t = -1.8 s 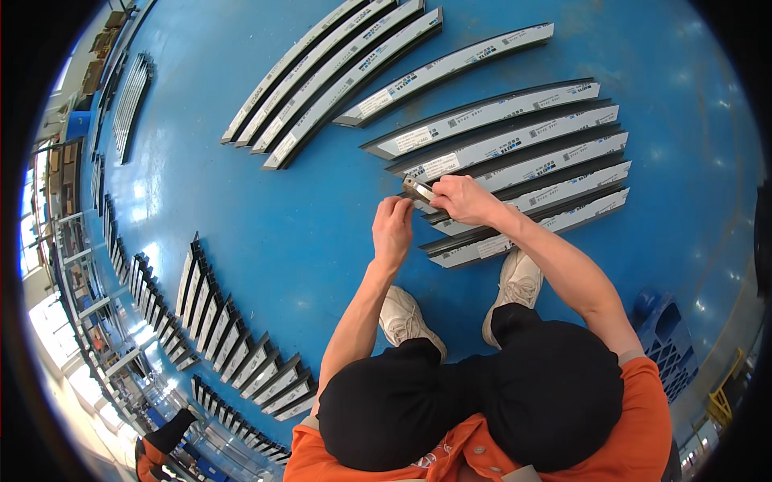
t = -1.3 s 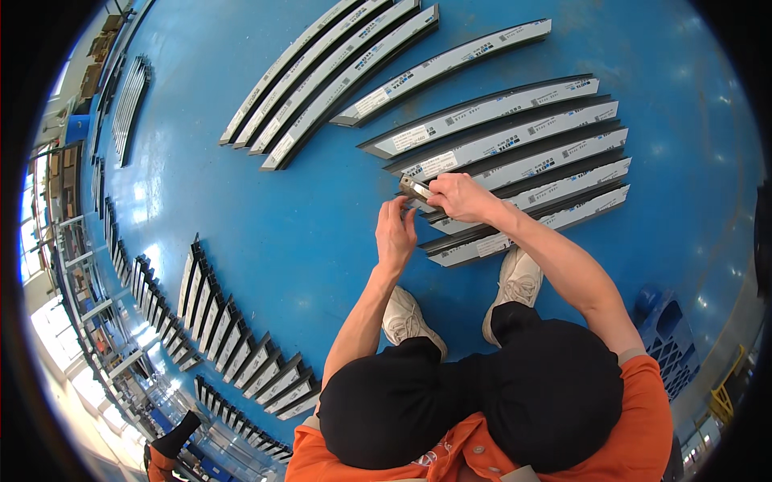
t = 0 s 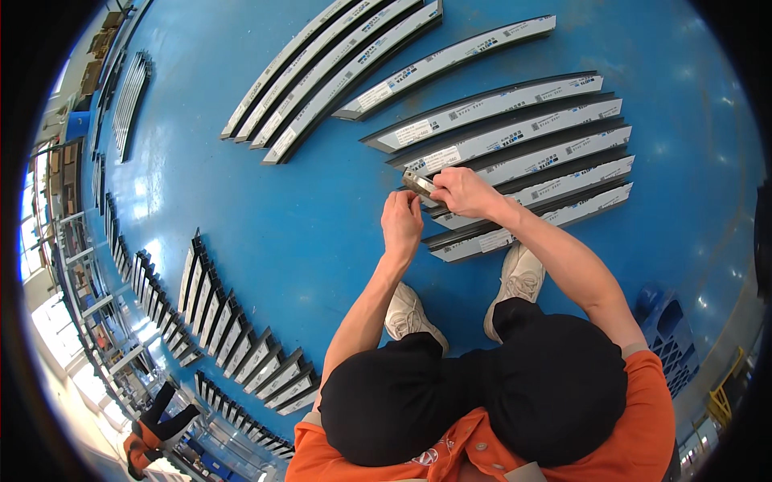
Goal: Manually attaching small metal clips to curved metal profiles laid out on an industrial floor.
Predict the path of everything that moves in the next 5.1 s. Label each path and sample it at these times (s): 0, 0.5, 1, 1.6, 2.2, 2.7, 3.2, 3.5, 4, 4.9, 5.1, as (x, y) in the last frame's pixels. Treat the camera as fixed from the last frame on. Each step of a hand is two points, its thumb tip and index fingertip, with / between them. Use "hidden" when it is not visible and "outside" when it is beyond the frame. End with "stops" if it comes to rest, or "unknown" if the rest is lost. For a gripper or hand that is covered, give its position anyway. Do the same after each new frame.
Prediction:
rectangular metal block tool: (425, 187) (458, 205) (461, 220) (456, 218) (456, 217) (449, 247) (448, 241) (449, 240) (456, 237) (460, 240) (452, 239)
bunch of small clips: hidden (398, 232) hidden hidden hidden hidden hidden hidden (416, 259) (502, 191) hidden
left hand: (419, 203)/(416, 199) (395, 231)/(400, 232) (428, 228)/(429, 225) (436, 223)/(436, 220) (483, 282)/(483, 279) (427, 258)/(426, 251) (428, 255)/(434, 249) (439, 264)/(443, 258) (414, 258)/(417, 252) (465, 272)/(479, 246) (466, 259)/(470, 247)
right hand: (434, 194)/(444, 194) (467, 213)/(474, 213) (471, 229)/(478, 229) (469, 227)/(476, 229) (470, 227)/(476, 229) (461, 258)/(470, 259) (457, 254)/(466, 256) (457, 250)/(466, 253) (464, 248)/(470, 245) (498, 170)/(502, 180) (533, 172)/(536, 194)

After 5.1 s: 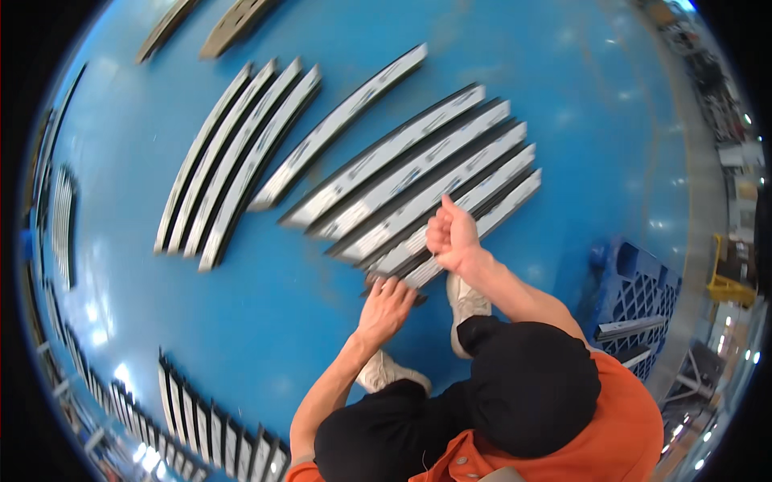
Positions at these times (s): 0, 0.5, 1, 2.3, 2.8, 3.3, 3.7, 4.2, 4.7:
rectangular metal block tool: (393, 287) (405, 101) (398, 65) (417, 62) (417, 60) (416, 62) (467, 90) (475, 93) (474, 92)
bunch of small clips: hidden hidden hidden hidden hidden (463, 122) (493, 96) hidden hidden
left hand: (413, 300)/(412, 288) (407, 102)/(398, 107) (400, 58)/(392, 72) (421, 67)/(416, 78) (420, 67)/(415, 78) (419, 68)/(415, 79) (470, 97)/(466, 112) (477, 99)/(473, 121) (477, 97)/(473, 119)
right hand: (445, 199)/(453, 219) (459, 173)/(443, 169) (476, 147)/(464, 149) (434, 60)/(433, 59) (433, 62)/(434, 59) (454, 120)/(457, 119) (487, 96)/(487, 94) stops

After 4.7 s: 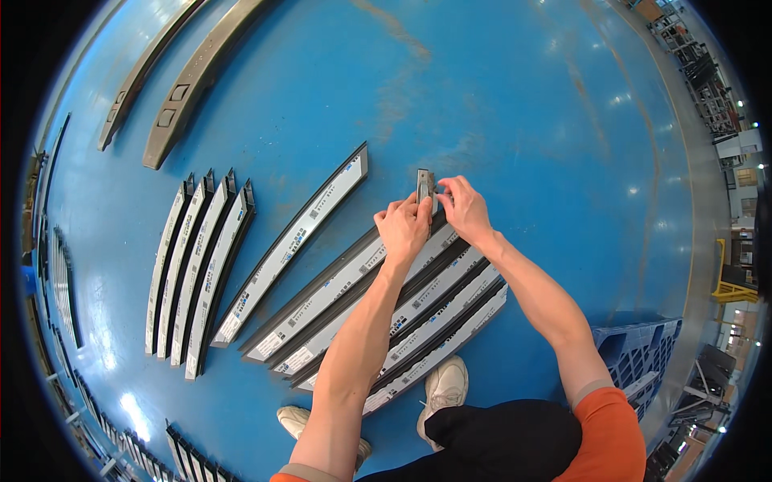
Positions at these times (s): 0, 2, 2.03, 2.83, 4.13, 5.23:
rectangular metal block tool: (426, 192) (456, 202) (456, 203) (458, 204) (476, 226) (475, 225)
left hand: (429, 200)/(426, 226) (460, 212)/(455, 223) (460, 213)/(454, 222) (462, 214)/(456, 225) (482, 239)/(473, 252) (482, 236)/(474, 253)
right hand: (442, 195)/(444, 192) (469, 201)/(469, 201) (469, 201)/(469, 201) (472, 203)/(471, 201) (493, 235)/(495, 234) (493, 230)/(493, 228)

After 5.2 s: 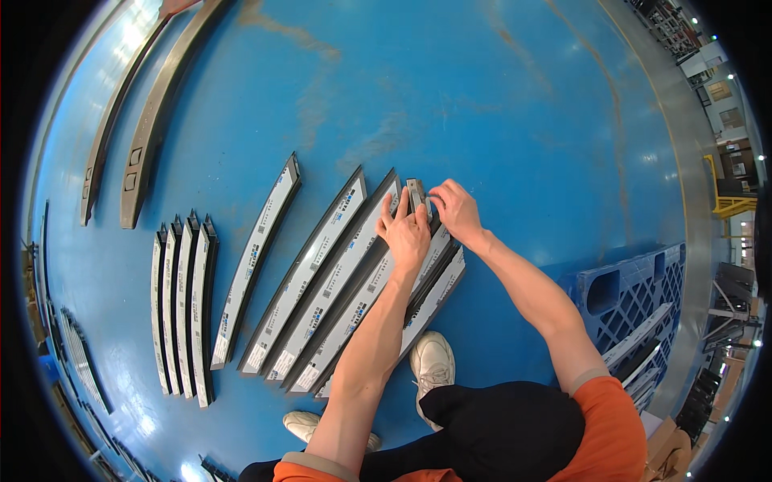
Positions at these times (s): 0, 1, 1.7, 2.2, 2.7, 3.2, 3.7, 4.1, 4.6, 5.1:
rectangular metal block tool: (416, 200) (417, 201) (432, 241) (433, 240) (428, 225) (427, 225) (427, 223) (427, 224) (426, 225) (449, 254)
bunch of small clips: hidden hidden (477, 251) (460, 216) hidden hidden hidden hidden (480, 281) (470, 249)
left hand: (424, 208)/(425, 228) (424, 209)/(423, 227) (434, 246)/(439, 261) (436, 253)/(434, 266) (434, 235)/(438, 254) (434, 233)/(440, 253) (436, 233)/(441, 252) (434, 234)/(439, 253) (434, 235)/(439, 253) (458, 267)/(460, 283)
right hand: (437, 200)/(436, 199) (432, 203)/(434, 202) (461, 250)/(466, 251) (452, 216)/(450, 209) (441, 209)/(436, 206) (440, 207)/(437, 208) (442, 217)/(440, 217) (441, 216)/(439, 213) (468, 278)/(471, 278) (464, 247)/(462, 238)

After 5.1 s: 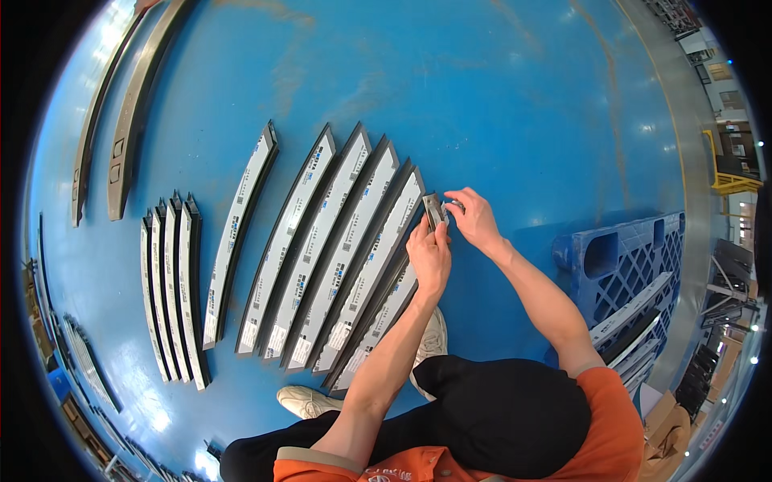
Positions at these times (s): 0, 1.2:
right hand: (451, 205)/(448, 196) (453, 214)/(453, 212)

